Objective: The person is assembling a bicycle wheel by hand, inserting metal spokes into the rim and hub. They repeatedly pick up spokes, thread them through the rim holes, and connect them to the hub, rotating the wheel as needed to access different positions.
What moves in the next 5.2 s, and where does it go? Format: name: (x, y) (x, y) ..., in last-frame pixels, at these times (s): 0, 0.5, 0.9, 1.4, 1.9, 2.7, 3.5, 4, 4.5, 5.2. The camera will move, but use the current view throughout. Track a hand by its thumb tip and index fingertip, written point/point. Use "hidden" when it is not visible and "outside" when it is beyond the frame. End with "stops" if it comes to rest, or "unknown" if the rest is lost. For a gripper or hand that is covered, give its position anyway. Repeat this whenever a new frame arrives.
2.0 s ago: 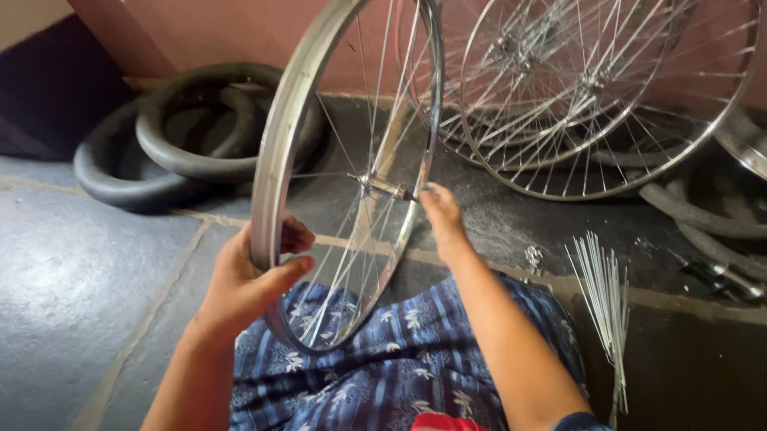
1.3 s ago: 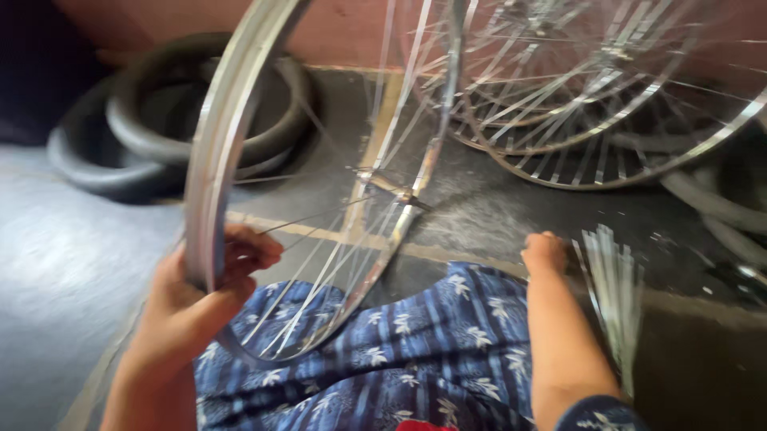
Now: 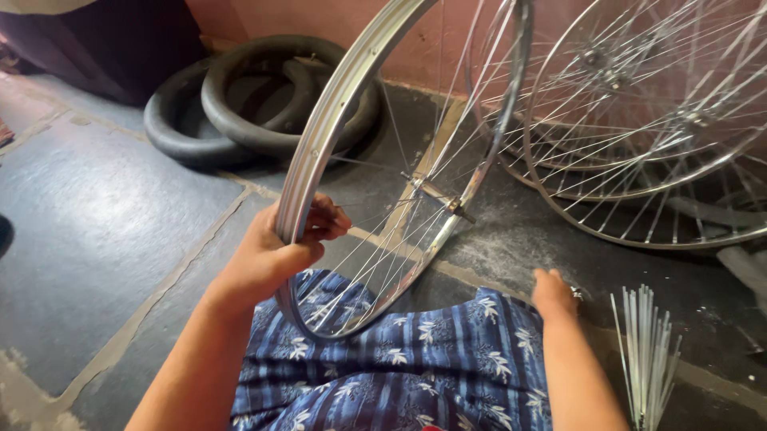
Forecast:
partly laced silver bicycle wheel: (413, 182) (444, 180) (412, 188) (416, 182) (420, 181) (393, 189) (384, 196) stops
small silver spoke nipple: hidden hidden hidden hidden hidden hidden (466, 271) (441, 250) stops
left hand: (314, 250)/(334, 208) (421, 251)/(433, 198) (430, 283)/(428, 244) (420, 242)/(430, 228) (444, 246)/(456, 247) (438, 254)/(444, 256) (442, 242)/(451, 241) stops
right hand: (539, 273)/(537, 272) (532, 333)/(532, 326) (401, 397)/(402, 386) (413, 366)/(415, 354) (411, 377)/(410, 367) (392, 371)/(393, 369) (470, 276)/(477, 267) (442, 251)/(447, 242) (436, 249)/(434, 242) (455, 251)/(461, 246)

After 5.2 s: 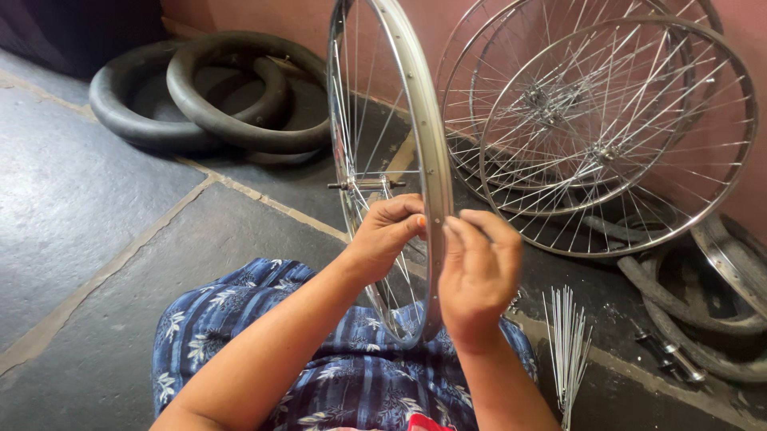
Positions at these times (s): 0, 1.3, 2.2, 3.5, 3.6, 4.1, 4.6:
left hand: (426, 221)/(435, 222) (431, 218)/(439, 218) (418, 237)/(429, 227) (418, 238)/(431, 228) (426, 237)/(439, 234) (431, 238)/(435, 227) (434, 236)/(447, 236)
right hand: (448, 224)/(455, 218) (441, 222)/(443, 213) (441, 291)/(469, 268) (439, 300)/(461, 278) stops

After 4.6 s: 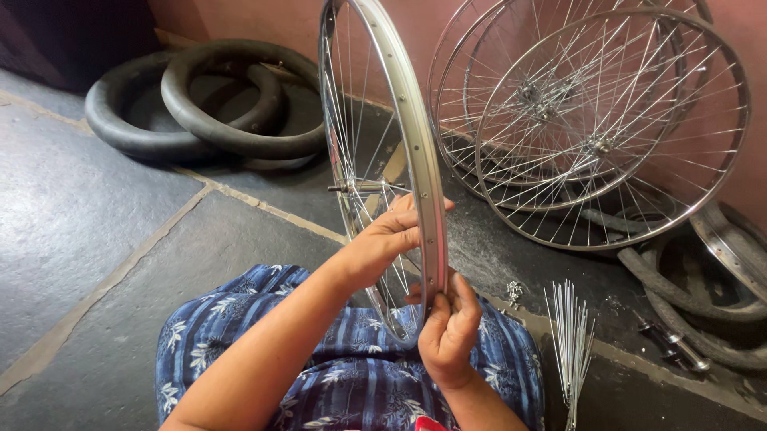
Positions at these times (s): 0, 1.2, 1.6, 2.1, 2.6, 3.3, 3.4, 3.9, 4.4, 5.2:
partly laced silver bicycle wheel: (379, 183) (379, 180) (378, 182) (379, 186) (380, 186) (352, 175) (340, 177) (336, 180) (366, 179) (365, 174)
left hand: (429, 236)/(442, 236) (414, 199)/(418, 191) (409, 192)/(431, 180) (419, 283)/(415, 277) (423, 277)/(432, 274) (359, 210)/(336, 158) (347, 208)/(320, 146) (310, 233)/(292, 162) (285, 266)/(285, 190) (261, 223)/(272, 151)
right hand: (438, 299)/(456, 275) (435, 301)/(448, 278) (436, 303)/(451, 279) (437, 300)/(454, 278) (437, 301)/(454, 275) (355, 296)/(342, 274) (330, 313)/(318, 297) (336, 345)/(332, 318) (556, 377)/(567, 371) (554, 379)/(564, 384)

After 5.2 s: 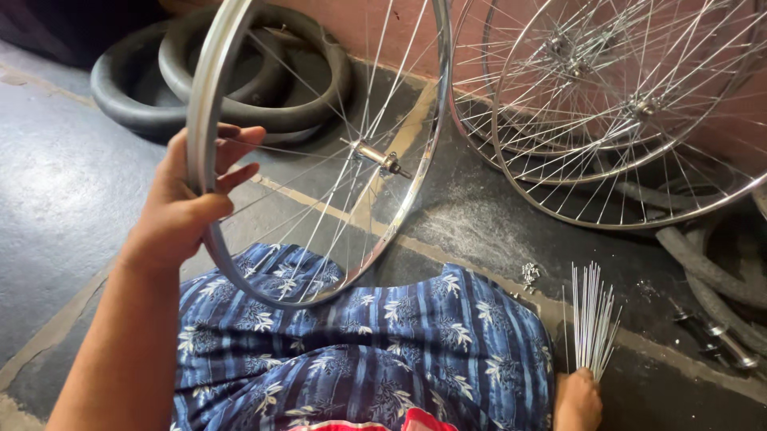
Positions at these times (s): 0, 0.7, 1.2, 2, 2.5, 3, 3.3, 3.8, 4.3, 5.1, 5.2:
partly laced silver bicycle wheel: (342, 150) (342, 142) (338, 145) (352, 145) (342, 146) (370, 156) (372, 155) (368, 155) (355, 150) (364, 155) (364, 155)
thin metal spoke: hidden (539, 202) (477, 202) (421, 189) (372, 158) (403, 167) (411, 168) (320, 148) (304, 118) (337, 115) (334, 120)
left hand: (223, 207)/(227, 126) (201, 199)/(205, 129) (187, 198)/(190, 133) (215, 221)/(217, 149) (239, 251)/(230, 175) (264, 200)/(293, 185) (336, 141)/(345, 135) (256, 113)/(264, 111) (271, 88)/(258, 77) (329, 73)/(353, 54) (304, 71)/(323, 50)
right hand: (570, 367)/(582, 372) (585, 228)/(572, 213) (533, 218)/(517, 215) (474, 202)/(465, 201) (373, 172)/(391, 160) (399, 174)/(412, 163) (401, 174)/(416, 162) (397, 173)/(414, 161) (385, 171)/(399, 160) stops

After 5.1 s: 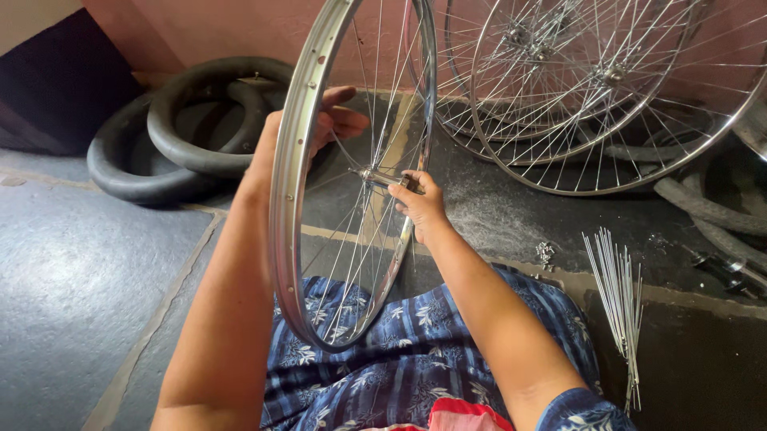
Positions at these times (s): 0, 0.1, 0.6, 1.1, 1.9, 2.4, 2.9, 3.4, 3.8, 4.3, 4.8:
partly laced silver bicycle wheel: (366, 175) (365, 175) (359, 179) (360, 177) (371, 171) (371, 166) (383, 164) (421, 164) (408, 167) (399, 175) (384, 180)
thin metal spoke: (340, 145) (338, 149) (327, 220) (332, 215) (335, 199) (339, 207) hidden hidden hidden hidden hidden
left hand: (327, 109)/(344, 87) (303, 112)/(316, 90) (238, 238)/(275, 227) (279, 276)/(279, 241) (284, 256)/(295, 222) (288, 256)/(297, 221) (345, 237)/(341, 199) (431, 225)/(437, 199) (451, 234)/(455, 232) (431, 239)/(439, 235) (422, 231)/(430, 227)
right hand: (389, 186)/(400, 172) (389, 185)/(400, 171) (388, 189)/(401, 175) (528, 244)/(526, 232) (556, 254)/(558, 253) (554, 247)/(552, 249) (510, 247)/(506, 243) (407, 344)/(404, 334) (407, 351)/(407, 342) (425, 356)/(423, 346) (475, 260)/(483, 237)

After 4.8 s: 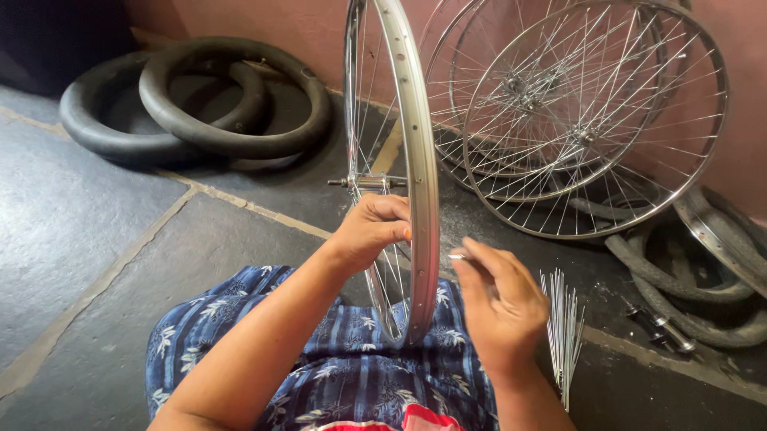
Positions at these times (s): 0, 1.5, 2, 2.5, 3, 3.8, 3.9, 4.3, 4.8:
partly laced silver bicycle wheel: (386, 180) (373, 181) stops
right hand: (456, 265)/(468, 245) (416, 239)/(418, 228) (427, 237)/(427, 229) (424, 231)/(427, 224) (421, 229)/(426, 225) (421, 230)/(424, 224) (419, 230)/(421, 223) (421, 243)/(414, 228) (425, 252)/(417, 229)

